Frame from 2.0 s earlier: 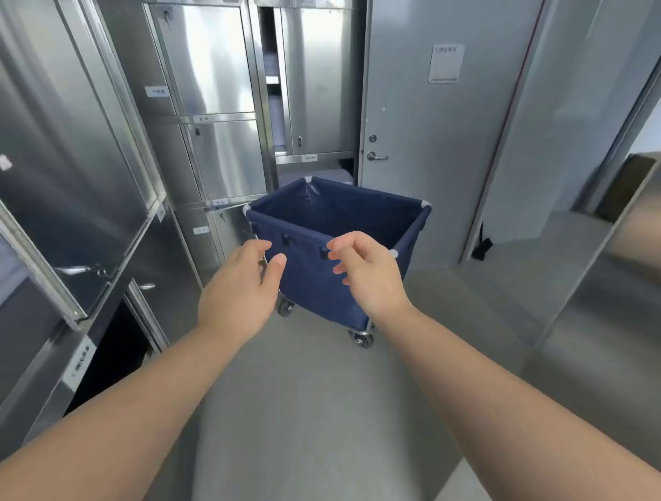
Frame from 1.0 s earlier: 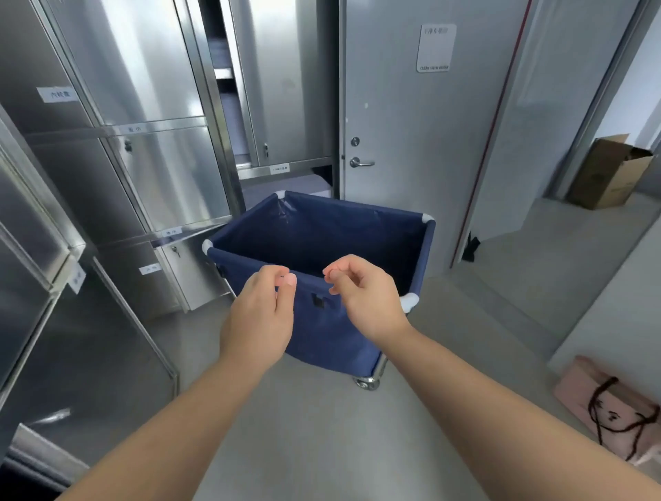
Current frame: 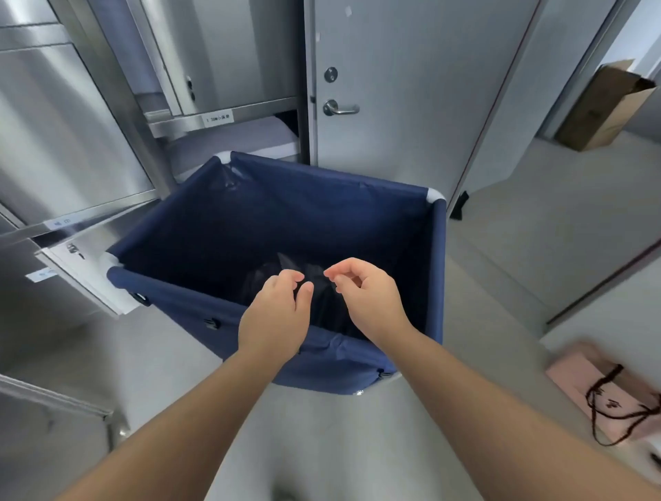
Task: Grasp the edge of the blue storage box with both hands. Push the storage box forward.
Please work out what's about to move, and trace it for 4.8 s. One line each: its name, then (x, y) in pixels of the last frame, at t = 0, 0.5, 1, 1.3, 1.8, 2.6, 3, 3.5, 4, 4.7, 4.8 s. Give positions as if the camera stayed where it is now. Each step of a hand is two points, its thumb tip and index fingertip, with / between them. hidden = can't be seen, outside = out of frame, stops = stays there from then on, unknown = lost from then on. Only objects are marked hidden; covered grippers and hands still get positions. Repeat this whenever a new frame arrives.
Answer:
navy blue fabric storage cart: (294, 263) (294, 263) (286, 260) (287, 259) (286, 251) (306, 241) (312, 244) (331, 264) (347, 275) (356, 283) (355, 285)
left hand: (306, 282)/(302, 275) (378, 294)/(377, 311) (446, 326)/(430, 334) (436, 335)/(429, 344) (415, 339)/(404, 337) (396, 349)/(383, 350) (409, 356)/(396, 358) (358, 336)/(354, 339) (350, 342)/(338, 353) (320, 337)/(303, 352) (307, 333)/(291, 351)
right hand: (342, 275)/(326, 276) (388, 271)/(371, 276) (414, 280)/(397, 274) (409, 286)/(393, 281) (415, 321)/(398, 316) (409, 331)/(389, 316) (408, 312)/(403, 318) (370, 332)/(366, 343) (384, 387)/(393, 387) (373, 383)/(365, 381) (377, 385)/(367, 382)

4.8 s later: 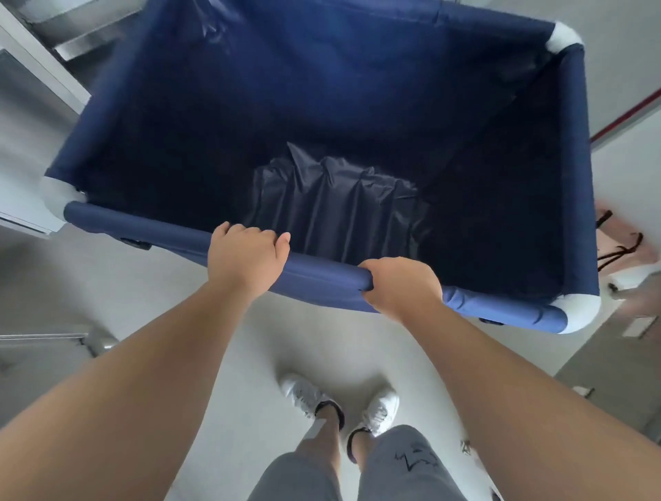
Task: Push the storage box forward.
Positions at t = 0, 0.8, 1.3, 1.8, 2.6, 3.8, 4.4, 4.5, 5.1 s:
navy blue fabric storage cart: (333, 160) (374, 217) (364, 248) (320, 302) (486, 377) (547, 379) (560, 342) (571, 338) (612, 254)
left hand: (277, 233)/(260, 258) (279, 312)/(263, 326) (229, 361)/(215, 366) (212, 421)/(196, 430) (371, 474)/(350, 441) (435, 475)/(386, 475) (448, 494)/(399, 446) (463, 485)/(411, 439) (523, 387)/(473, 361)
right hand: (378, 283)/(364, 281) (329, 358)/(314, 310) (269, 415)/(257, 375) (216, 473)/(234, 481) outside/(411, 500) outside outside (526, 493)/(524, 489) (586, 407)/(570, 395)

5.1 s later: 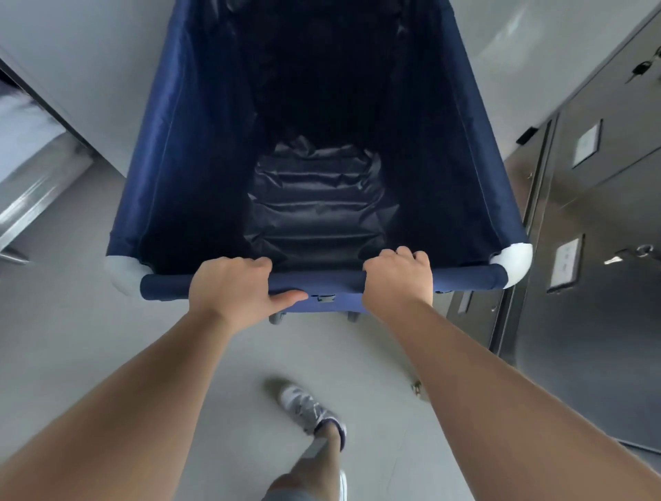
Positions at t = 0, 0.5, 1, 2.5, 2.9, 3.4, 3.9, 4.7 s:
navy blue fabric storage cart: (318, 145) (314, 68) (312, 19) outside outside outside outside outside
left hand: (303, 290)/(251, 289) (301, 205)/(255, 204) (297, 146)/(256, 145) outside outside outside outside outside
right hand: (384, 286)/(373, 283) (368, 213)/(358, 208) (359, 158)/(354, 156) (319, 11)/(317, 8) outside outside outside outside

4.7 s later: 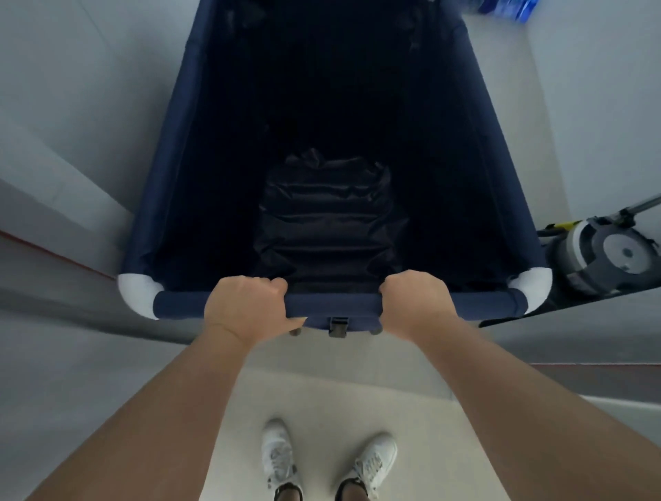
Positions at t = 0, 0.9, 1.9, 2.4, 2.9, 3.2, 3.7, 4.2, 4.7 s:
navy blue fabric storage cart: (333, 150) (380, 136) (423, 46) outside outside outside outside outside outside
left hand: (300, 315)/(267, 306) (307, 250)/(283, 233) (341, 149)/(320, 139) (384, 82)/(357, 84) (371, 38)/(364, 49) (381, 23)/(370, 36) (419, 25)/(408, 35) (447, 14)/(437, 19) outside/(483, 4)
right hand: (394, 310)/(391, 309) (393, 284)/(388, 282) (392, 188)/(402, 186) (434, 135)/(435, 138) (436, 98)/(436, 103) (429, 97)/(429, 97) (471, 92)/(471, 95) (501, 72)/(499, 74) (545, 52)/(545, 54)

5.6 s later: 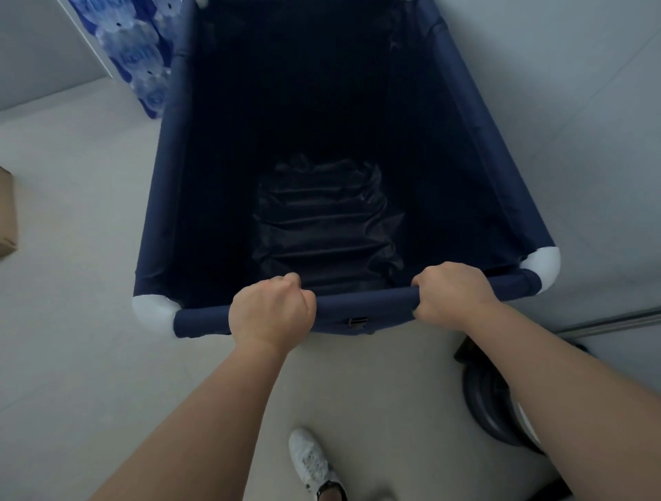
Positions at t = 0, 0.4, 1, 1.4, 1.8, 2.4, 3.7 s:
navy blue fabric storage cart: (328, 155) (334, 131) (369, 92) (376, 76) (374, 63) (375, 48) (368, 31)
left hand: (292, 293)/(284, 307) (321, 259)/(315, 274) (384, 203)/(381, 216) (393, 185)/(392, 197) (405, 163)/(401, 174) (403, 141)/(386, 162) (392, 126)/(372, 151)
right hand: (419, 304)/(418, 302) (432, 264)/(431, 261) (476, 193)/(475, 193) (454, 190)/(449, 180) (443, 178)/(440, 169) (435, 158)/(434, 157) (423, 113)/(427, 136)

